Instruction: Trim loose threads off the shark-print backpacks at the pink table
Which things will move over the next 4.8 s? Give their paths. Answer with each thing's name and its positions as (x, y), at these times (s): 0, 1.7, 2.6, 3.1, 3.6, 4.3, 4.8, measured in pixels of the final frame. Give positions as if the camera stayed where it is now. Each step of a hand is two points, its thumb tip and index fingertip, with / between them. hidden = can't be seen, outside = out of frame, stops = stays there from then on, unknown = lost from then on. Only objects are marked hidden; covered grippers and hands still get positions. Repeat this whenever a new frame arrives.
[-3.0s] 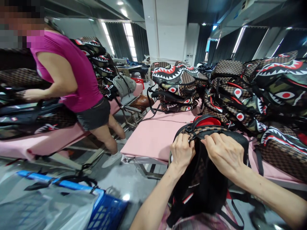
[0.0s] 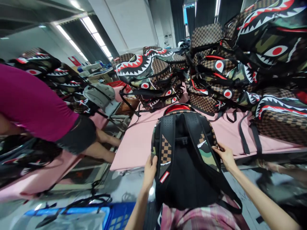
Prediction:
checkered shark-print backpack with black padded back: (185, 158) (182, 148) (182, 145) (193, 142) (192, 142) (192, 142) (193, 145)
small black thread snips: (218, 148) (225, 136) (224, 145) (216, 161) (206, 181) (204, 178) (201, 189)
left hand: (151, 157)/(152, 153) (135, 156)/(133, 151) (156, 163)/(155, 171) (171, 162)/(170, 171) (170, 164)/(171, 173) (191, 189)/(193, 186) (187, 191)/(188, 188)
right hand: (213, 149)/(213, 144) (221, 134)/(222, 134) (214, 145)/(219, 152) (231, 160)/(230, 165) (204, 178)/(201, 182) (202, 176)/(200, 176) (201, 192)/(201, 187)

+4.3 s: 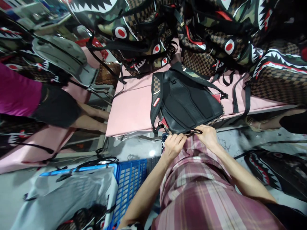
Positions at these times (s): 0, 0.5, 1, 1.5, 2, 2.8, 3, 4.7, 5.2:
checkered shark-print backpack with black padded back: (186, 102) (187, 104) (187, 104) (187, 103) (188, 104) (187, 106) (188, 104) (181, 116) (180, 115)
small black thread snips: (197, 132) (193, 139) (196, 138) (200, 138) (203, 137) (182, 141) (185, 141) (220, 126) (219, 126)
left hand: (184, 140)/(186, 138) (181, 142)/(182, 140) (181, 141)/(182, 140) (179, 138)/(181, 139) (168, 152)/(168, 155) (174, 139)/(176, 128) (177, 137)/(179, 126) (163, 127)/(163, 122) (146, 112)/(149, 108)
right hand: (195, 130)/(193, 131) (193, 141)/(193, 138) (191, 138)/(191, 138) (190, 138)/(191, 138) (197, 139)/(197, 133) (182, 139)/(179, 140) (188, 137)/(185, 137) (211, 124)/(215, 127) (212, 125)/(216, 128)

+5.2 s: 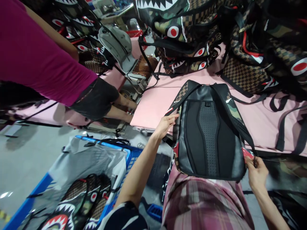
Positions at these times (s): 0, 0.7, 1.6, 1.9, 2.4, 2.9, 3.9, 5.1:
checkered shark-print backpack with black padded back: (210, 132) (211, 133) (205, 134) (208, 129) (214, 124) (212, 128) (215, 128) (213, 129)
small black thread snips: (255, 162) (260, 167) (232, 118) (223, 138) (234, 121) (242, 107) stops
left hand: (176, 119)/(179, 115) (182, 123)/(185, 121) (178, 129)/(182, 124) (183, 112)/(185, 111) (187, 104)/(180, 103) (184, 105)/(180, 103) (230, 108)/(228, 110) (230, 108)/(227, 110)
right hand: (246, 157)/(249, 162) (251, 160)/(254, 159) (227, 116)/(224, 112) (224, 133)/(221, 126) (239, 108)/(238, 108) (236, 106)/(233, 110) (246, 108)/(242, 110) (245, 107)/(243, 108)

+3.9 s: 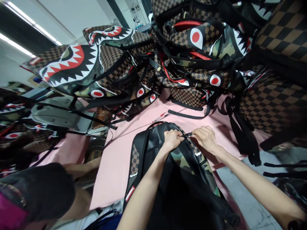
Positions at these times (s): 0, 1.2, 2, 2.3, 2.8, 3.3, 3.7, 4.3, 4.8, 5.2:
checkered shark-print backpack with black padded back: (173, 176) (172, 177) (168, 177) (168, 185) (170, 194) (169, 195) (162, 180) (157, 173) (161, 185) (163, 189)
small black thread snips: (190, 134) (192, 132) (179, 122) (202, 149) (211, 160) (211, 161) hidden hidden hidden hidden
thin pen with black end: (156, 119) (156, 119) (156, 119) (156, 119) (156, 119) (156, 119) (156, 119) (157, 113) (197, 162) (203, 168)
left hand: (183, 138)/(182, 140) (183, 138)/(181, 140) (182, 140)/(181, 140) (179, 138)/(180, 137) (186, 180)/(190, 175) (186, 182)/(190, 175) (183, 181)/(187, 175) (177, 172)/(181, 165) (198, 186)/(199, 175) (197, 187)/(199, 177)
right hand: (193, 135)/(193, 135) (193, 132)/(192, 133) (174, 123)/(177, 128) (194, 150)/(195, 147) (202, 163)/(201, 159) (202, 165)/(202, 163) (187, 125)/(187, 127) (163, 114)/(165, 112) (197, 164)/(195, 154) (194, 165)/(193, 161)

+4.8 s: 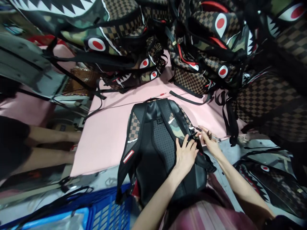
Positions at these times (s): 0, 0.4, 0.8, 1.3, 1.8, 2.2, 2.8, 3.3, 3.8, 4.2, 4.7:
thin pen with black end: (202, 131) (205, 136) (206, 135) (204, 134) (200, 142) (200, 141) (205, 139) stops
right hand: (202, 132)/(198, 128) (198, 134)/(195, 134) (195, 133)/(195, 135) (195, 133)/(196, 136) (193, 137)/(193, 138) stops

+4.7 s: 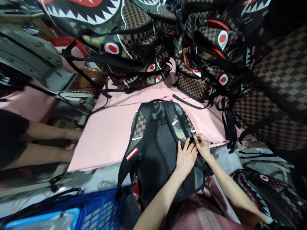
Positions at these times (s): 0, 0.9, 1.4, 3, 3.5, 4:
thin pen with black end: (203, 141) (202, 142) (199, 145) hidden hidden (201, 140)

